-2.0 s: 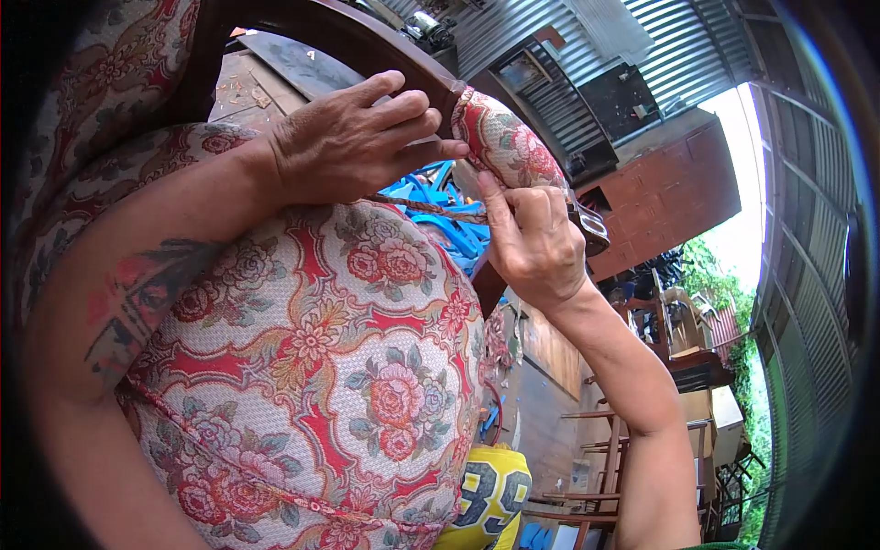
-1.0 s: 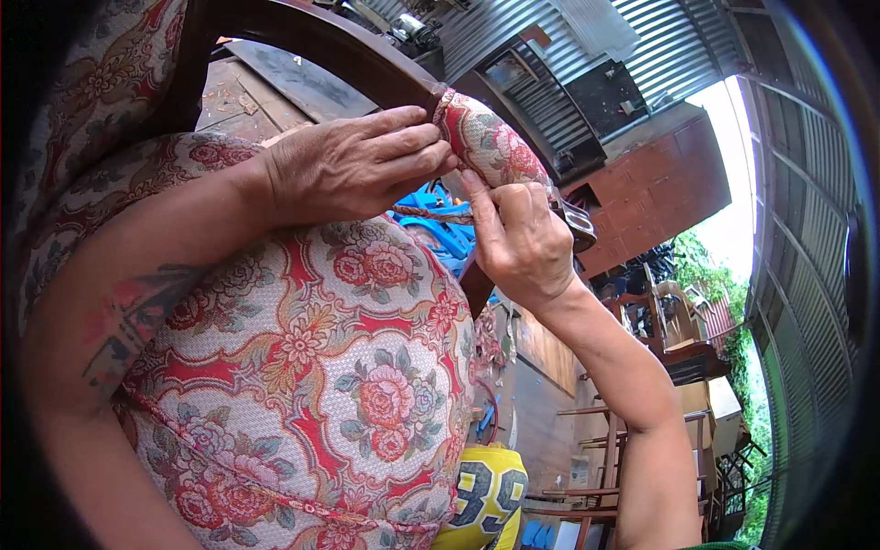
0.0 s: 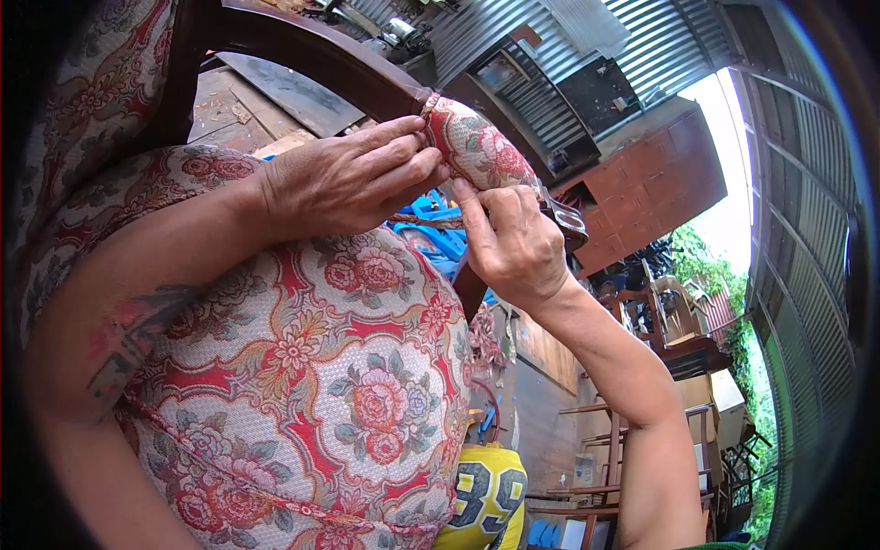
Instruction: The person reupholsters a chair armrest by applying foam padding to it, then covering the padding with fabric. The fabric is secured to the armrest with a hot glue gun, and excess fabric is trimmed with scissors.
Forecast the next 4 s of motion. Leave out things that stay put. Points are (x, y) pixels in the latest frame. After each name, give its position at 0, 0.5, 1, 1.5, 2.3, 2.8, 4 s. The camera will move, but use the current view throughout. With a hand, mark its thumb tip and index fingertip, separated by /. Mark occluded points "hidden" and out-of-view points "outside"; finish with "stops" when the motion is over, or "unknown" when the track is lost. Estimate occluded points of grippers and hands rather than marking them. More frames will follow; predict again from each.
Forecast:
floral fabric piping cord: (432, 223) (429, 224) (431, 222) (439, 223) (435, 224) (450, 225) (439, 177)
left hand: (396, 192)/(445, 167) (399, 204)/(450, 173) (402, 201)/(453, 173) (396, 197)/(453, 169) (392, 197)/(454, 169) (394, 191)/(458, 170) (385, 183)/(423, 169)
right hand: (479, 219)/(471, 178) (477, 216)/(471, 178) (481, 219)/(476, 181) (479, 218)/(476, 181) (483, 212)/(475, 184) (480, 225)/(494, 230) (431, 233)/(452, 186)

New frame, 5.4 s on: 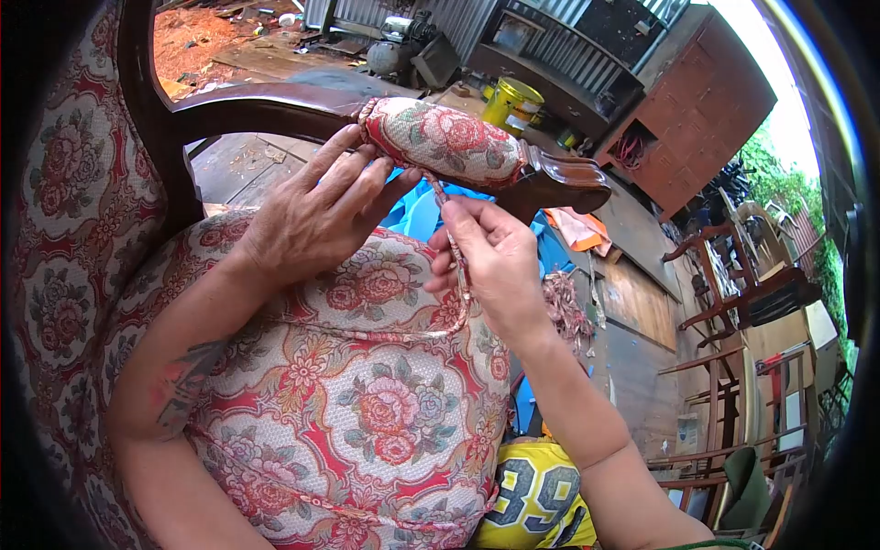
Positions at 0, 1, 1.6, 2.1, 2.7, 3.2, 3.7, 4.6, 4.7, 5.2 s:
floral fabric piping cord: (461, 275) (445, 303) (445, 282) (446, 283) (447, 285) (442, 288) (444, 286) (425, 222) (423, 224) (430, 265)
left hand: (370, 211)/(416, 169) (372, 206)/(408, 166) (373, 208)/(410, 168) (377, 209)/(410, 170) (390, 218)/(410, 177) (392, 238)/(421, 189) (376, 224)/(409, 188) (380, 229)/(427, 193) (380, 229)/(428, 196) (391, 209)/(422, 190)
right hand: (449, 203)/(433, 208) (455, 221)/(446, 185) (464, 217)/(453, 181) (469, 208)/(453, 179) (467, 217)/(453, 179) (464, 211)/(454, 181) (465, 214)/(454, 181) (430, 258)/(427, 238) (424, 263)/(421, 241) (619, 325)/(619, 324)

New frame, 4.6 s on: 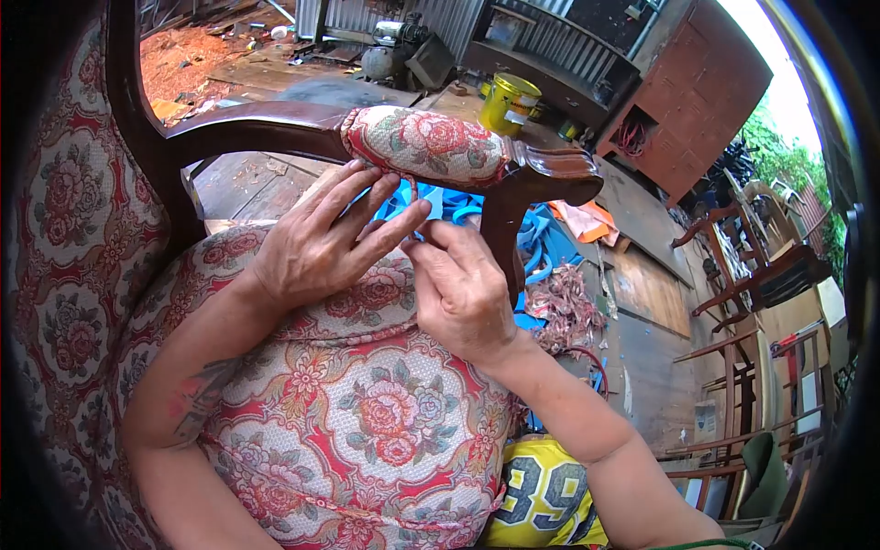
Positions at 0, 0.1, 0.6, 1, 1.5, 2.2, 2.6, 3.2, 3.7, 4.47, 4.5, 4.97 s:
floral fabric piping cord: (414, 227) (412, 229) (425, 268) (381, 261) (428, 256) (414, 277) (415, 271) stops
yellow hot glue gun: hidden hidden (578, 390) (564, 395) (617, 374) (480, 315) (474, 283) (469, 271) stops
left hand: (372, 236)/(412, 198) (372, 236)/(414, 201) (381, 216)/(410, 195) (331, 206)/(349, 179) (372, 223)/(409, 196) (375, 234)/(404, 197) stops
right hand: (422, 262)/(417, 242) (416, 267)/(410, 246) (627, 316)/(628, 314) (547, 412)/(572, 411) (603, 372)/(600, 373) (498, 353)/(511, 311) (514, 311)/(519, 264) (503, 296)/(513, 249) (509, 280)/(514, 248) (503, 286)/(517, 248) (503, 286)/(518, 248) (507, 272)/(517, 253)

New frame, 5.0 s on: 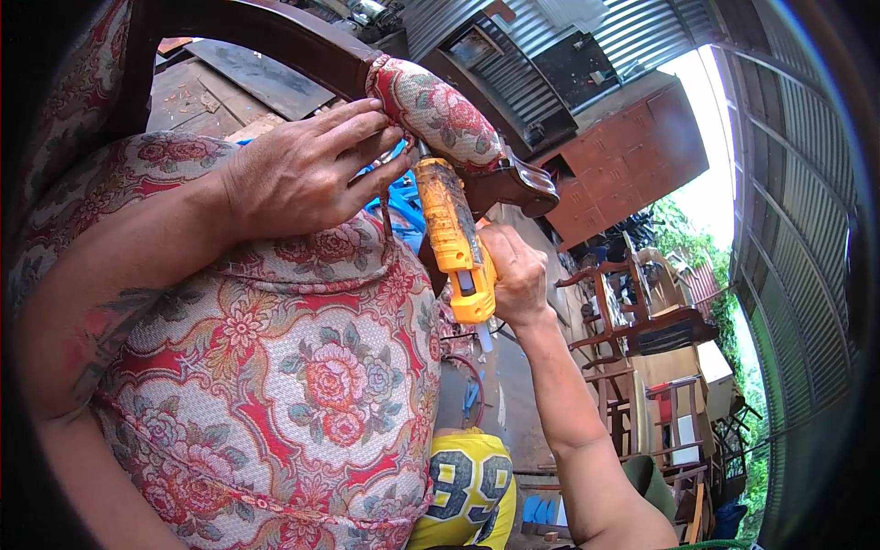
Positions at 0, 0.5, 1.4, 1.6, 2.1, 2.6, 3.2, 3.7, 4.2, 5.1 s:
yellow hot glue gun: (452, 238) (453, 237) (456, 237) (456, 236) (459, 238) (460, 241) (462, 243) (466, 245) (466, 246) (472, 252)
right hand: (458, 258)/(474, 241) (452, 265)/(474, 238) (458, 258)/(475, 238) (460, 258)/(476, 239) (464, 255)/(478, 240) (461, 261)/(478, 247) (464, 263)/(480, 248) (468, 265)/(482, 249) (470, 266)/(483, 250) (471, 273)/(485, 257)

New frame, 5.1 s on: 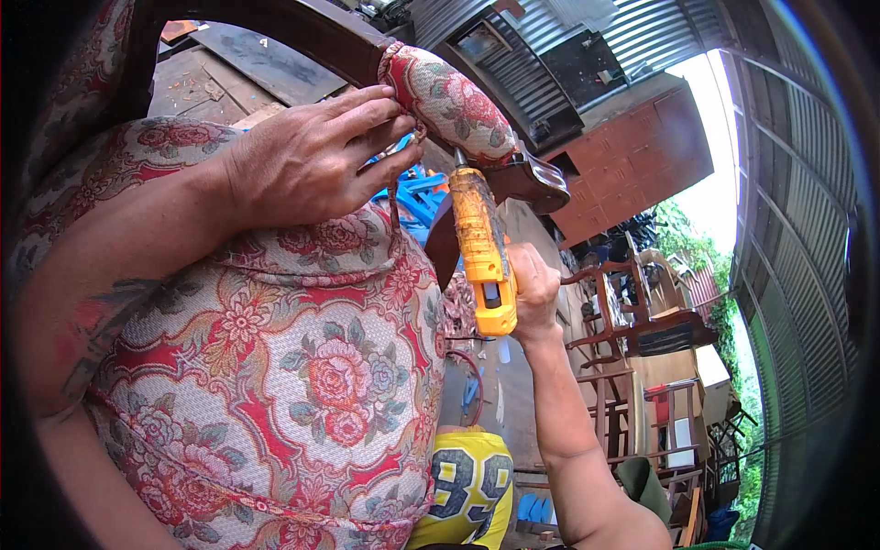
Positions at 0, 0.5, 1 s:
right hand: (479, 270)/(495, 254) (477, 272)/(494, 256) (452, 306)/(480, 278)

